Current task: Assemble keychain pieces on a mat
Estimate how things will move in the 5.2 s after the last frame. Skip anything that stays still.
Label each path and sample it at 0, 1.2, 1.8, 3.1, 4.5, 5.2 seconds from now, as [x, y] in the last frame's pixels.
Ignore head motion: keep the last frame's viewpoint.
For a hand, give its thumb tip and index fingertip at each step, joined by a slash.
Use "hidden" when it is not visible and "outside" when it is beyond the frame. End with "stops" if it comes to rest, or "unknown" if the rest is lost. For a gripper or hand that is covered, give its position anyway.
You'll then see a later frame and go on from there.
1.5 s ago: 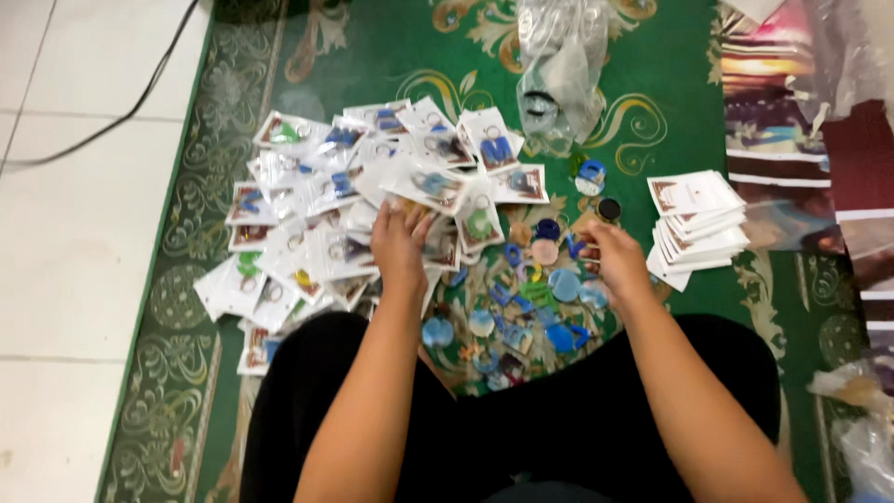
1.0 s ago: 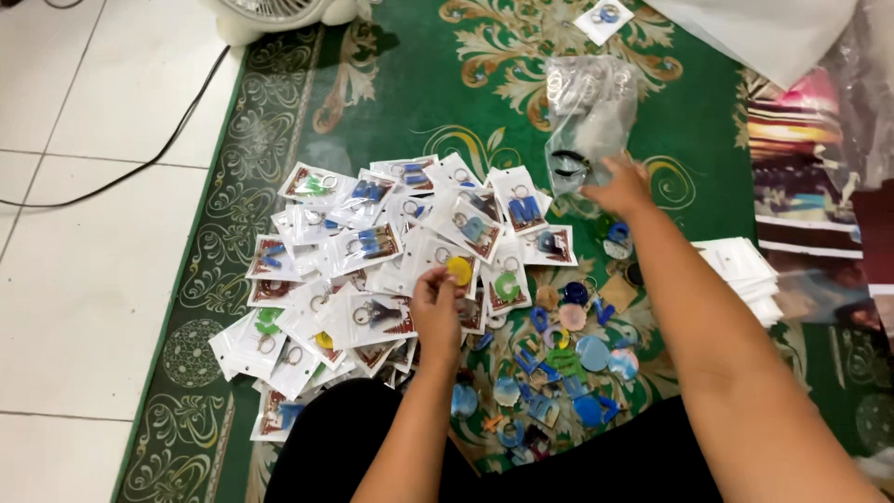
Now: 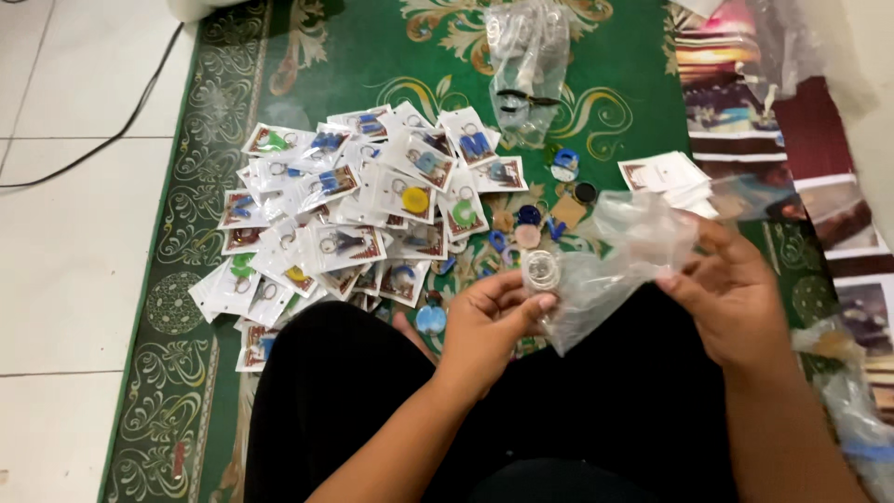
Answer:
clear plastic bag of key rings: [615, 265] [594, 328] [629, 360] [618, 396] [655, 396] [623, 363]
bunch of metal key rings with chains: hidden hidden hidden hidden [716, 378] [760, 389]
left hand: [549, 301]/[550, 279] [534, 325]/[540, 277] [557, 341]/[577, 323] [562, 360]/[586, 352] [563, 361]/[592, 346] [546, 347]/[563, 331]
right hand: [664, 282]/[693, 227] [619, 281]/[605, 293] [677, 339]/[673, 324] [638, 399]/[625, 379] [744, 380]/[726, 375] [801, 383]/[778, 380]

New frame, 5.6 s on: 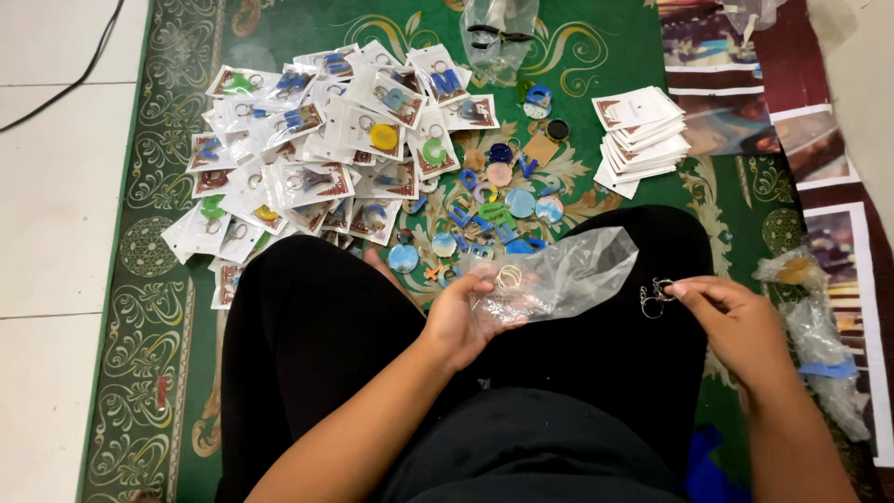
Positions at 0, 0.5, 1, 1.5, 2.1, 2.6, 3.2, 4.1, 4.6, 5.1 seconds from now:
clear plastic bag of key rings: [556, 281] [578, 286] [623, 328] [606, 335] [580, 331] [556, 329] [549, 331] [581, 317] [541, 268] [529, 247]
bunch of metal key rings with chains: [655, 298] [674, 287] stops
tiny metal jump ring: hidden hidden hidden hidden hidden hidden hidden hidden [666, 280] [663, 324]
left hand: [493, 286]/[507, 271] [499, 281]/[538, 256] [512, 301]/[572, 282] [520, 306]/[580, 295] [554, 331]/[569, 297] [542, 332]/[555, 303] [538, 330]/[552, 308] [528, 317]/[555, 292] [488, 275]/[510, 248] [464, 255]/[499, 228]
right hand: [680, 290]/[672, 286] [696, 283]/[693, 273] [698, 325]/[676, 298] [632, 351]/[628, 312] [610, 335]/[632, 356] [563, 338]/[577, 332] [550, 339]/[576, 352] [614, 316]/[606, 308] [675, 298]/[675, 289] [674, 330]/[675, 325]

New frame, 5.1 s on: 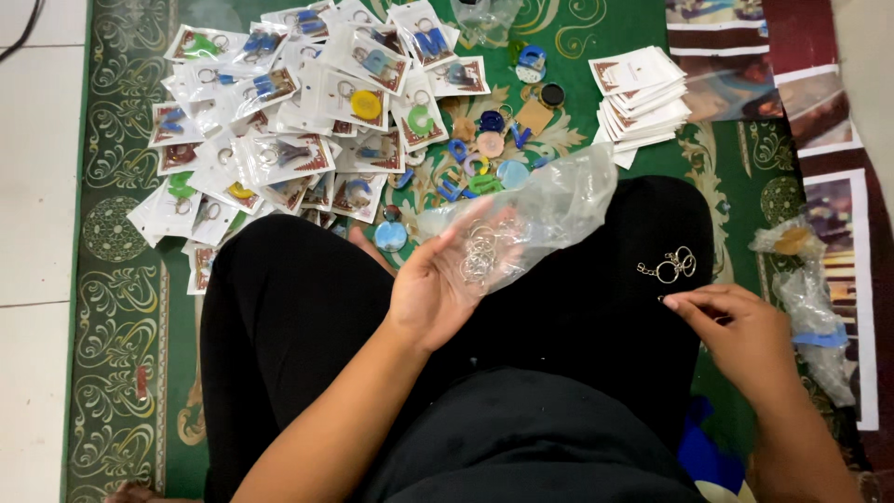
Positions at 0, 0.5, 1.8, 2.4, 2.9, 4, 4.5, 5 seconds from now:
clear plastic bag of key rings: [524, 224] [557, 242] [535, 263] [529, 281] [547, 258] [544, 259] [550, 259] [556, 258]
left hand: [453, 232]/[491, 202] [492, 300]/[520, 213] [495, 293]/[514, 220] [489, 303]/[515, 225] [489, 254]/[519, 224] [473, 255]/[517, 226] stops
right hand: [672, 305]/[673, 301] [684, 250]/[663, 228] [534, 275]/[528, 242] [515, 294]/[515, 282] [554, 272]/[564, 256] [619, 248]/[609, 224] [613, 243]/[616, 234] [645, 237]/[640, 228]

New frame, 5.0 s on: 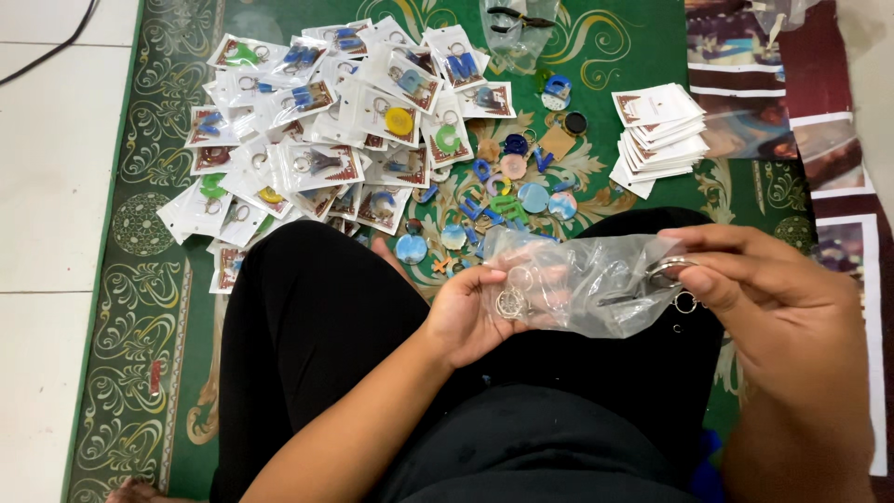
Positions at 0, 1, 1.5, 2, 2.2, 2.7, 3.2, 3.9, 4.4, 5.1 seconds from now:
clear plastic bag of key rings: [584, 284] [583, 281] [583, 274] [589, 275] [597, 273] [602, 274] [603, 282] [567, 294] [561, 301] [582, 290]
metal key ring with chain: [669, 271] [755, 259] [703, 262] [715, 265] stops
left hand: [504, 277]/[548, 252] [503, 277]/[543, 252] [503, 275]/[541, 246] [504, 274]/[545, 245] [514, 307]/[552, 247] [526, 314]/[555, 249] [530, 315]/[556, 248] [526, 327]/[556, 255] [533, 325]/[555, 251] [520, 326]/[557, 246]
right hand: [683, 272]/[678, 263] [782, 251]/[757, 246] [719, 257]/[707, 257] [720, 268]/[726, 258] [721, 266]/[723, 247] [721, 263]/[719, 246] [677, 285]/[658, 258] [559, 311]/[569, 311] [547, 318]/[556, 325] [587, 309]/[588, 297]

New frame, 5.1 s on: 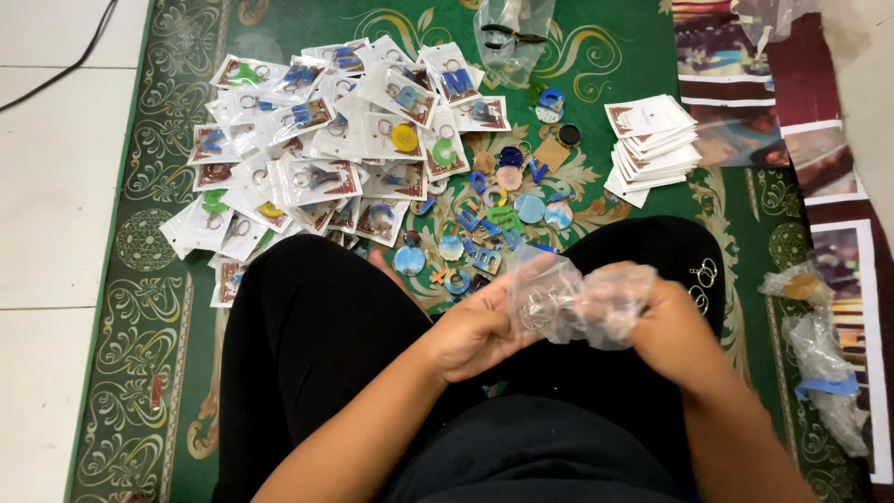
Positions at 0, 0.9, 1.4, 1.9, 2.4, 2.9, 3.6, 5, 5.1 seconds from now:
clear plastic bag of key rings: [577, 299] [587, 303] [573, 307] [560, 306] [557, 297] [577, 276] [566, 283] [566, 292] [566, 293]
left hand: [517, 335]/[551, 257] [537, 319]/[557, 263] [537, 321]/[557, 263] [531, 321]/[550, 264] [509, 308]/[520, 271] [519, 284]/[522, 266] [510, 276]/[514, 284] [522, 294]/[529, 288] [524, 294]/[528, 283]
right hand: [582, 318]/[584, 306] [618, 295]/[613, 286] [602, 323]/[580, 306] [567, 328]/[583, 325] [591, 300]/[595, 293] [625, 276]/[622, 264] [629, 277]/[638, 261] [612, 298]/[605, 277] [602, 300]/[598, 285]

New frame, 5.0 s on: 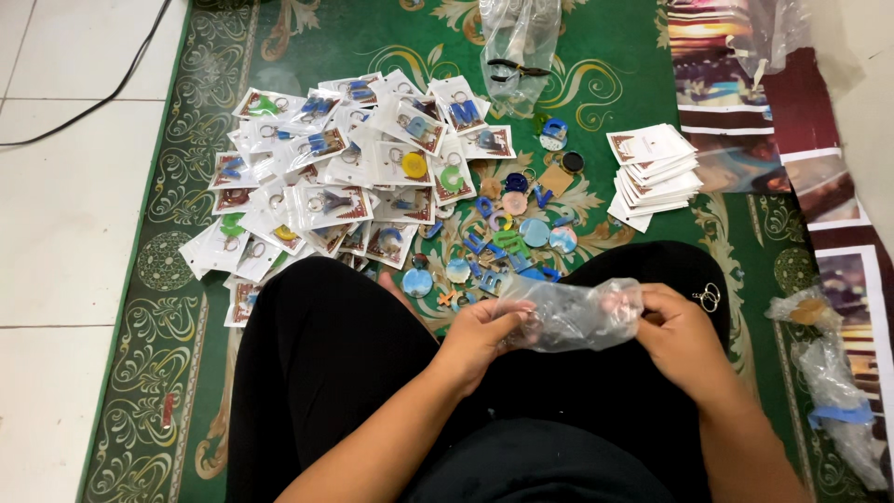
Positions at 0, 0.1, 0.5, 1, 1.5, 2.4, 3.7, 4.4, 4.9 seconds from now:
clear plastic bag of key rings: [570, 313] [570, 314] [565, 321] [572, 313] [569, 317] [564, 329] [559, 317] [572, 288] [601, 199]
left hand: [527, 315]/[534, 309] [529, 315]/[533, 305] [533, 319]/[537, 310] [527, 312]/[532, 305] [531, 315]/[538, 308] [550, 329]/[542, 323] [529, 313]/[527, 308] [502, 295]/[507, 280] [522, 309]/[523, 293]
right hand: [616, 319]/[608, 299] [606, 321]/[602, 307] [594, 331]/[586, 324] [588, 329]/[597, 310] [581, 329]/[590, 323] [550, 338]/[553, 334] [547, 331]/[554, 318] [640, 279]/[639, 271] [672, 212]/[681, 203]

